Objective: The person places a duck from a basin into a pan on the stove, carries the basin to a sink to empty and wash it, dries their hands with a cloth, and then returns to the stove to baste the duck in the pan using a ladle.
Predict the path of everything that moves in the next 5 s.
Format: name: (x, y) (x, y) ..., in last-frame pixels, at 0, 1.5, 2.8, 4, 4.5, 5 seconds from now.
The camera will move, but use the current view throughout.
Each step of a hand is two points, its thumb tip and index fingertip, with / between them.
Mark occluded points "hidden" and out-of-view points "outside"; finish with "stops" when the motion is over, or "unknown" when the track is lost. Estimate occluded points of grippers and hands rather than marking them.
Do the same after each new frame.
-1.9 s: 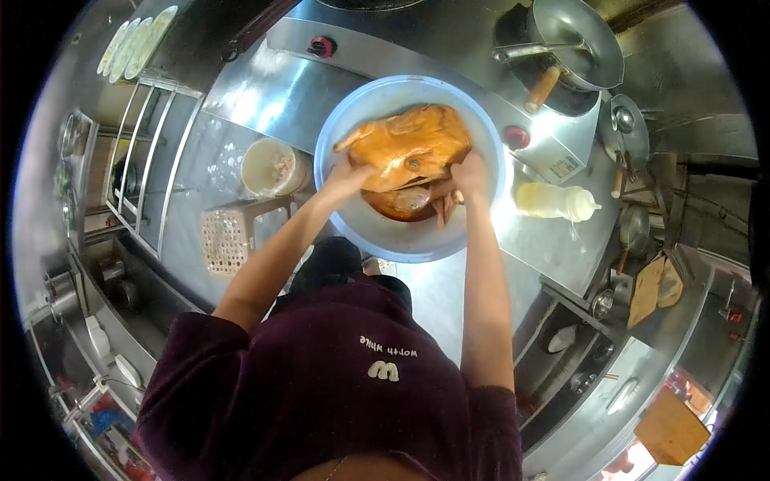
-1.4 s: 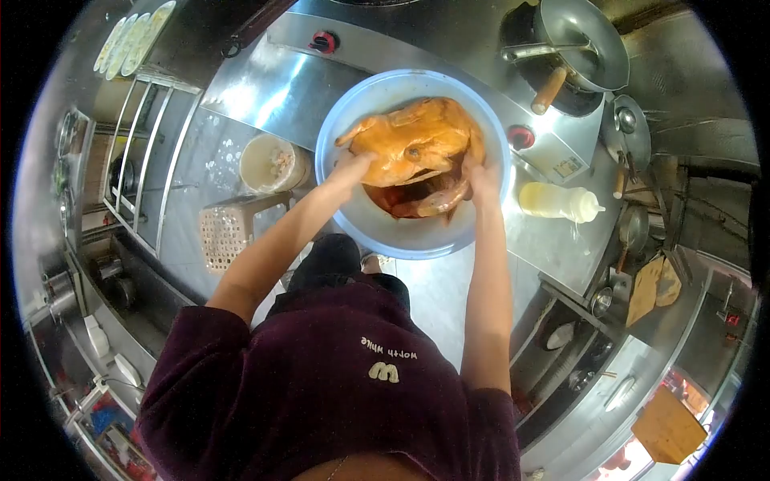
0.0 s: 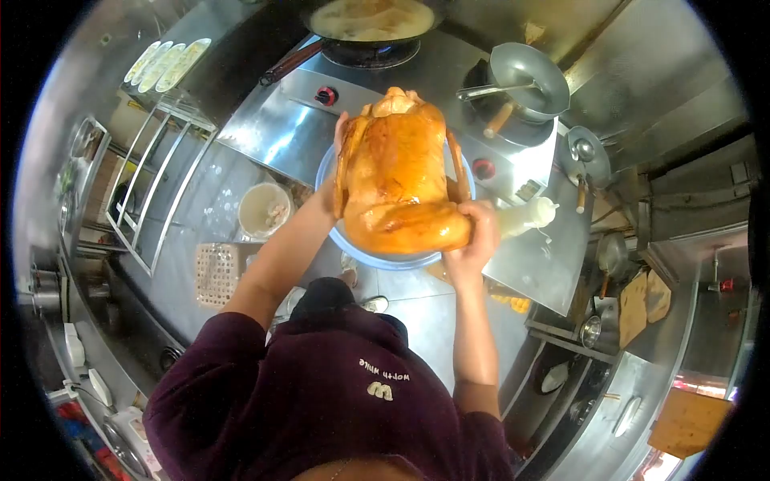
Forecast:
whole glazed duck: (397, 174) outside outside outside (351, 5) (356, 8)
left hand: (349, 129)/(391, 127) outside outside outside outside outside
right hand: (441, 217)/(462, 210) outside (377, 12)/(374, 21) (420, 47)/(419, 54) (425, 57)/(423, 65) (424, 61)/(422, 69)

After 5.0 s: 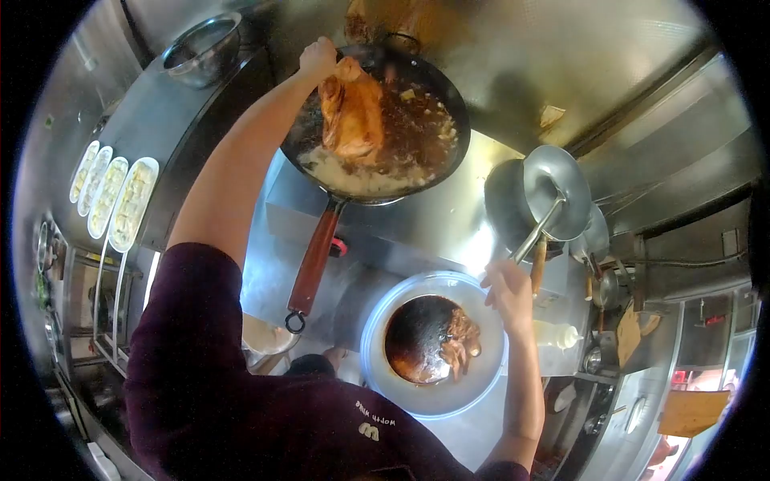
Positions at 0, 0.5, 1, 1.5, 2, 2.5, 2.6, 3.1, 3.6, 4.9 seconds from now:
whole glazed duck: (353, 111) (365, 115) (372, 135) stops
bunch of duck feet and giblets: (460, 342) (460, 342) (460, 342) (460, 342) (460, 342) (463, 344) (465, 342) (468, 343) (464, 340) (502, 356)
left hand: (332, 56)/(321, 49) (340, 68)/(336, 60) (375, 56)/(368, 54) (516, 241)/(507, 216) (434, 339)/(430, 327) (459, 369)/(484, 344) (461, 364)/(482, 342) (471, 361)/(487, 348) (484, 353)/(483, 334) (534, 388)/(534, 366)
right hand: (494, 269)/(488, 273) (500, 284)/(494, 286) (516, 319)/(509, 320) (508, 381)/(504, 378) (509, 401)/(501, 400) (511, 412)/(505, 409) (511, 415)/(505, 412) (501, 415)/(495, 413) (499, 416)/(492, 415) (487, 403)/(480, 404)

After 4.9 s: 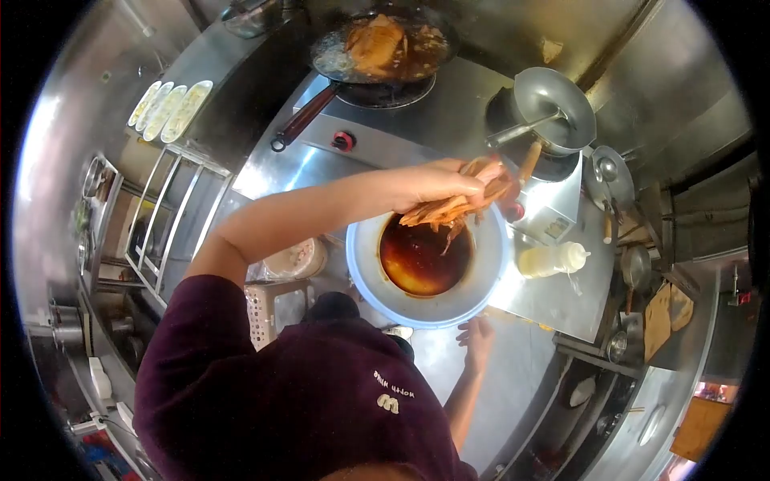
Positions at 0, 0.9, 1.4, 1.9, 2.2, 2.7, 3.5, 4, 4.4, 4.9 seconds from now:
bunch of duck feet and giblets: (463, 198) (339, 20) (342, 34) (347, 11) (418, 31) (403, 47) (414, 35) (409, 47) stops
left hand: (482, 202)/(491, 194) (349, 8)/(340, 8) (345, 22)/(332, 26) outside (415, 25)/(405, 17) (416, 38)/(408, 36) (421, 15)/(425, 17) outside (387, 12)/(382, 11) (402, 33)/(393, 27)
right hand: (474, 319)/(467, 321) (466, 317)/(460, 320) (460, 317)/(454, 323) (467, 322)/(459, 325) (467, 334)/(462, 335) (458, 343)/(453, 344) (448, 346)/(445, 348) (457, 342)/(453, 344) (465, 337)/(460, 338) (455, 340)/(450, 342)

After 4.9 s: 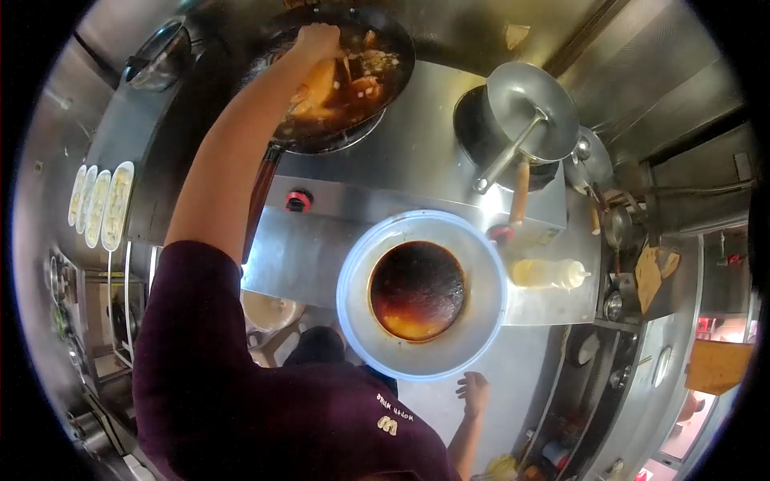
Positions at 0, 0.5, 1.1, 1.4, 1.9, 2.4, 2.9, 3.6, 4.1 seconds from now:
left hand: (339, 50)/(326, 43) (350, 23)/(344, 19) (403, 294)/(397, 279) (287, 219)/(298, 228) (284, 191)/(296, 201) stops
right hand: (469, 375)/(465, 375) (459, 370)/(453, 372) (477, 364)/(472, 364) (486, 388)/(482, 388) (470, 397)/(466, 398) stops

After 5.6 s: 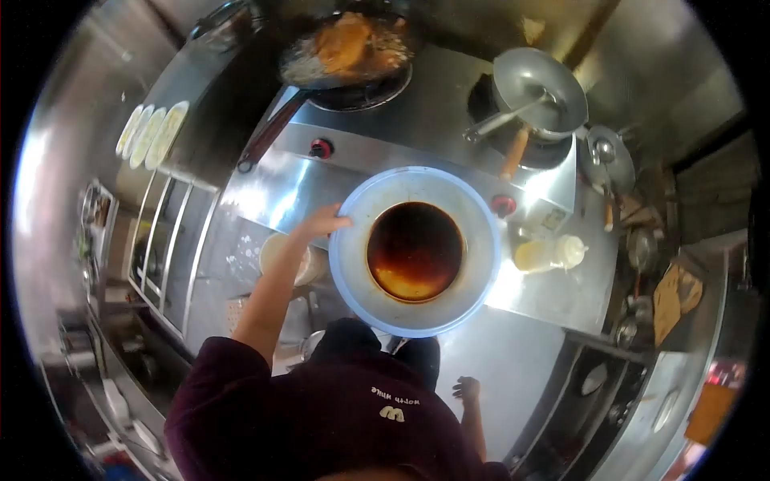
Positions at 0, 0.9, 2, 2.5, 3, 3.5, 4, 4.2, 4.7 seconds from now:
light blue plastic basin: (415, 251) (320, 400) outside outside outside outside (153, 459) (136, 446) (121, 413)
left hand: (351, 223)/(349, 219) (325, 474)/(325, 470) outside outside outside outside outside (139, 470)/(140, 469) (120, 436)/(121, 435)
right hand: (462, 377)/(459, 380) (474, 357)/(477, 359) (319, 464)/(316, 462) outside outside outside (195, 474)/(197, 471) (169, 452)/(170, 447) (125, 407)/(125, 405)

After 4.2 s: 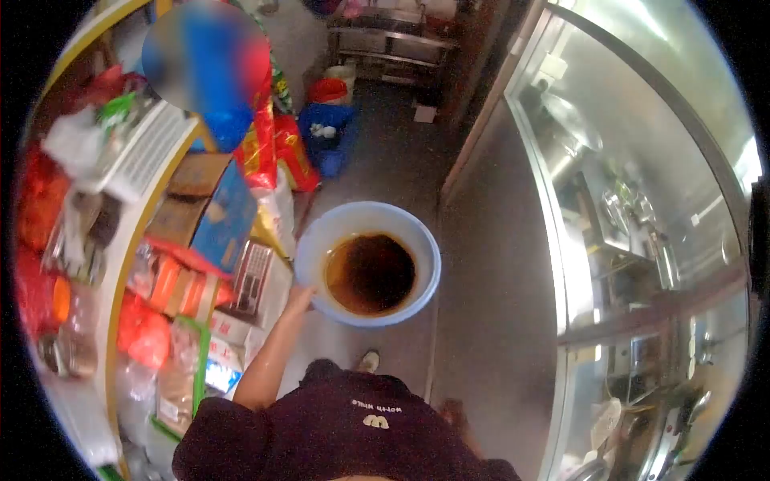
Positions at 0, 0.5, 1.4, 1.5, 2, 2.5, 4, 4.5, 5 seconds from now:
light blue plastic basin: (367, 263) (367, 153) (373, 61) (374, 55) (382, 36) (383, 24) (403, 25) (402, 25) (403, 17)
metal faucet: hidden hidden hidden hidden hidden (419, 0) (419, 20) stops
left hand: (314, 286)/(313, 285) (328, 167)/(327, 168) (353, 67)/(354, 70) (357, 60)/(358, 63) (365, 38)/(365, 40) (368, 23)/(367, 24) (391, 18)/(389, 18) (391, 19)/(390, 20) (393, 13)/(391, 12)
right hand: (440, 393)/(444, 388) (437, 232)/(438, 232) (437, 57)/(440, 56) (436, 39)/(439, 37) (466, 19)/(469, 14) (463, 14)/(465, 8) (419, 29)/(421, 30) (417, 29)/(420, 29) (409, 23)/(408, 23)

